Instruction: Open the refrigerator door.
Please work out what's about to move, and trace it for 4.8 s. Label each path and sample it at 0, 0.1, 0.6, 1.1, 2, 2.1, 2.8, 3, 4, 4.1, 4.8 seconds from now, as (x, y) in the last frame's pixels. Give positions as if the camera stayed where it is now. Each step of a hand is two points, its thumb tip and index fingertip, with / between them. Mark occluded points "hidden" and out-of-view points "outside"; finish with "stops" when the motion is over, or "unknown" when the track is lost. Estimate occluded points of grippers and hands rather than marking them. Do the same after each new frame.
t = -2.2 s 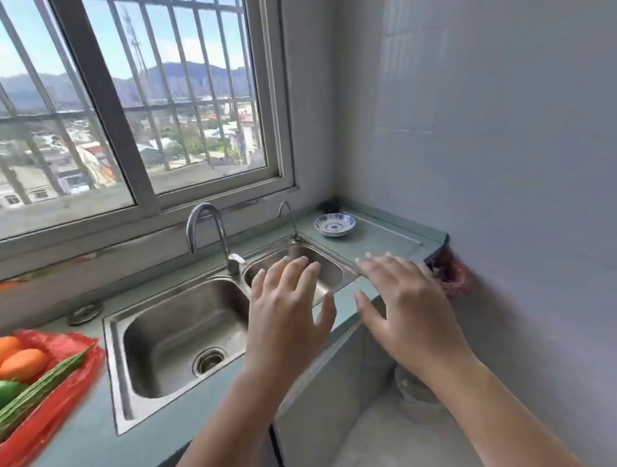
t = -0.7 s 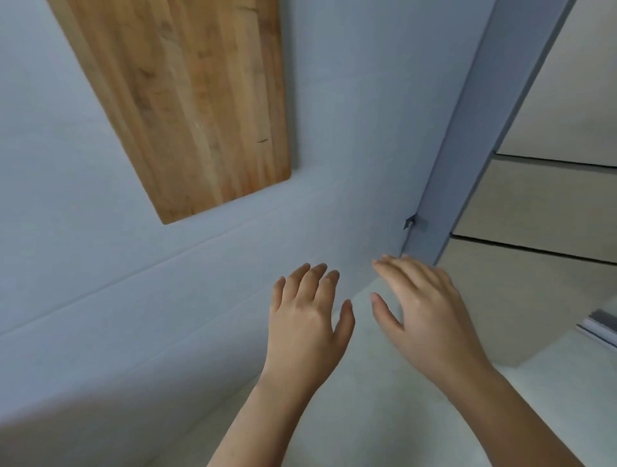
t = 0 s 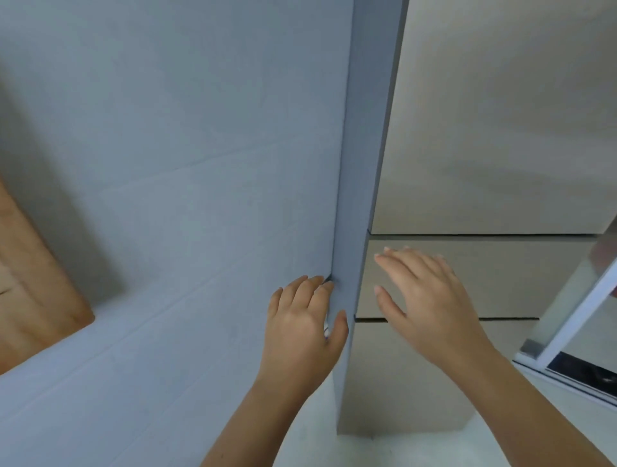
upper refrigerator door: (501, 116) (501, 116) (501, 116) (499, 78) (552, 97) (559, 108) outside outside outside outside outside
left hand: (338, 309)/(329, 289) (349, 285)/(339, 270) (351, 192)/(348, 184) (359, 176)/(359, 169) (413, 203)/(415, 189) (433, 212)/(436, 197) outside/(615, 276) outside outside outside outside
right hand: (383, 281)/(383, 261) (392, 257)/(391, 240) (376, 158)/(376, 148) (377, 147)/(388, 144) (443, 176)/(448, 176) (468, 186)/(471, 184) outside outside outside outside outside

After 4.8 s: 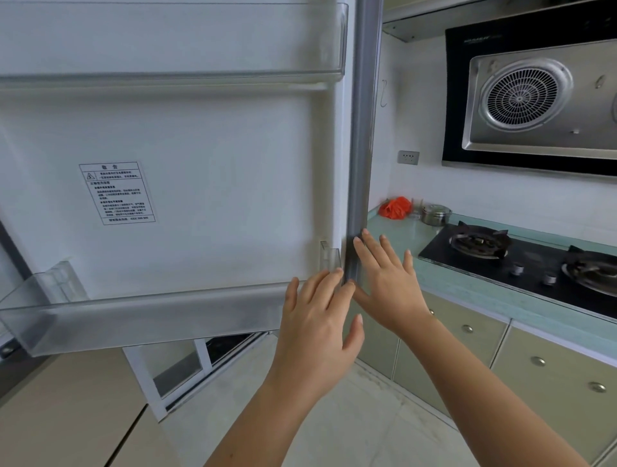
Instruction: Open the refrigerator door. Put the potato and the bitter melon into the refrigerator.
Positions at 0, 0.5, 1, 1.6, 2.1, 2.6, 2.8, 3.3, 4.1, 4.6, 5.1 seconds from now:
upper refrigerator door: (183, 159) (197, 177) (197, 177) hidden hidden hidden hidden hidden hidden hidden hidden
left hand: (355, 313)/(349, 291) (366, 348)/(363, 318) outside unknown
right hand: (346, 277)/(356, 232) (397, 324)/(402, 286) outside unknown

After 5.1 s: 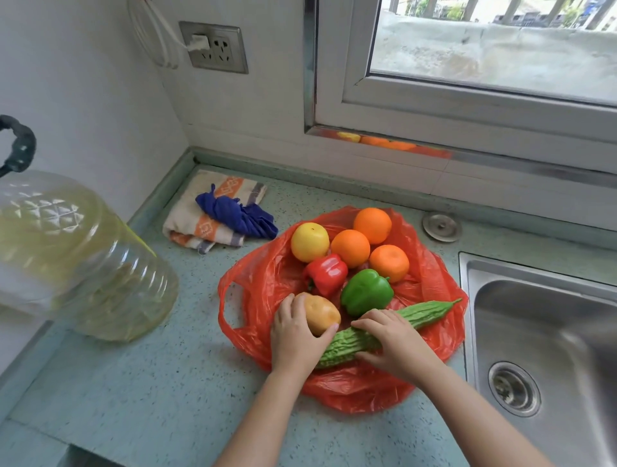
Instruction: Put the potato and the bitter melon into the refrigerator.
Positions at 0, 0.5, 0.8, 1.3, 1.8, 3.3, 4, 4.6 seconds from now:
potato: (317, 314) (318, 314) (316, 312) (310, 297) (340, 327) hidden hidden hidden
bitter melon: (376, 331) (376, 333) (378, 334) (399, 335) (454, 373) hidden hidden hidden
left hand: (336, 322)/(304, 289) (338, 325)/(304, 286) (336, 322)/(300, 285) (337, 315)/(293, 266) (363, 365)/(334, 285) unknown
right hand: (356, 360)/(352, 328) (360, 356)/(347, 320) (360, 357)/(347, 321) (372, 354)/(367, 312) (426, 379)/(449, 347) unknown

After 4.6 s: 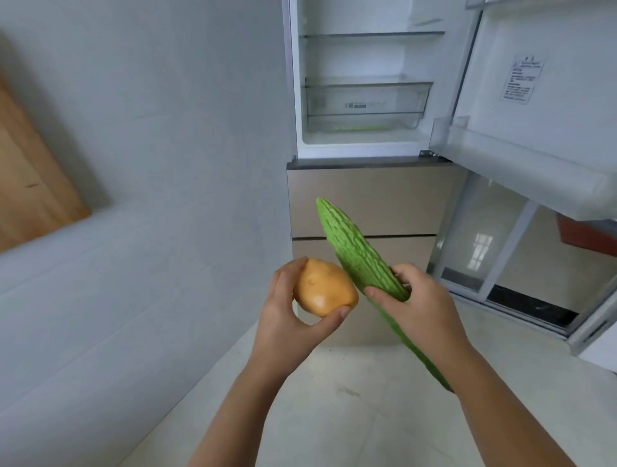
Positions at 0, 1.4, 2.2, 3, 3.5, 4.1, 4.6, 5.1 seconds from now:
potato: (325, 288) (330, 105) (336, 71) (344, 71) stops
bitter melon: (376, 281) (364, 124) (370, 83) (374, 66) (379, 70) (380, 70) (374, 71) (374, 71)
left hand: (349, 312)/(316, 261) (340, 114)/(327, 90) (345, 77)/(331, 57) (351, 75)/(345, 58) (346, 78)/(345, 58) (346, 78)/(340, 59) (344, 73)/(336, 54) (343, 76)/(339, 72)
right hand: (367, 289)/(379, 279) (350, 102)/(362, 109) (352, 67)/(362, 67) (358, 70)/(361, 57) (361, 74)/(362, 62) (362, 74)/(364, 60) (364, 69)/(367, 56) (370, 66)/(376, 61)

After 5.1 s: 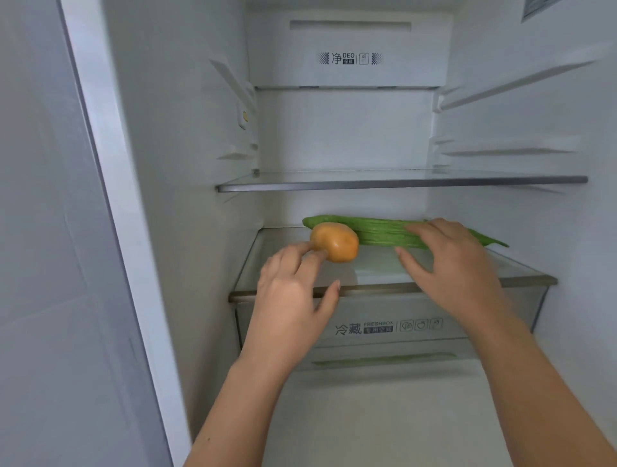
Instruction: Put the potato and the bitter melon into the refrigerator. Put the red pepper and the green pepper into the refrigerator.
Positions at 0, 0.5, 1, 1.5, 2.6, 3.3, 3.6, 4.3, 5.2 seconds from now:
left hand: (335, 279)/(323, 258) (390, 384)/(388, 350) outside unknown
right hand: (401, 246)/(411, 231) (457, 386)/(470, 360) outside unknown

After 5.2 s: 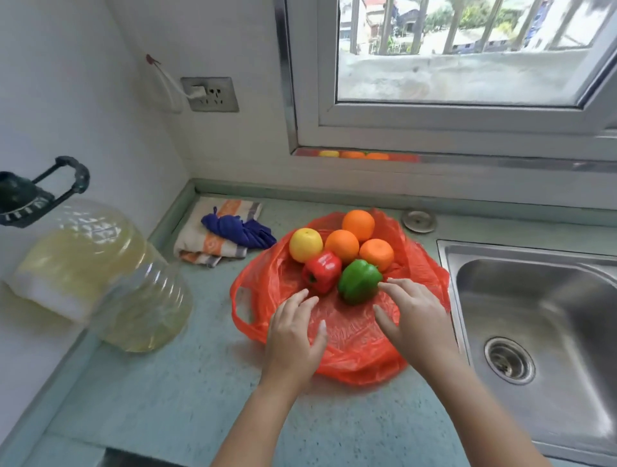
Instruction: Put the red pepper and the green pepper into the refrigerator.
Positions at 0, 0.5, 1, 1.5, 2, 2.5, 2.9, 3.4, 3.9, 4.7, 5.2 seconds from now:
red bell pepper: (321, 272) (321, 272) (327, 270) (325, 272) (329, 265) (370, 283) (484, 393) hidden hidden hidden hidden
green bell pepper: (360, 281) (360, 281) (359, 280) (358, 285) (370, 283) (427, 327) outside hidden hidden hidden hidden
left hand: (323, 320)/(317, 301) (321, 276)/(315, 259) (332, 279)/(319, 254) (333, 284)/(317, 254) (339, 279)/(322, 245) (380, 310)/(374, 250) (499, 445)/(504, 360) unknown
right hand: (375, 311)/(381, 291) (361, 279)/(375, 265) (357, 271)/(379, 273) (349, 278)/(377, 278) (359, 282)/(392, 264) (407, 331)/(458, 303) outside unknown

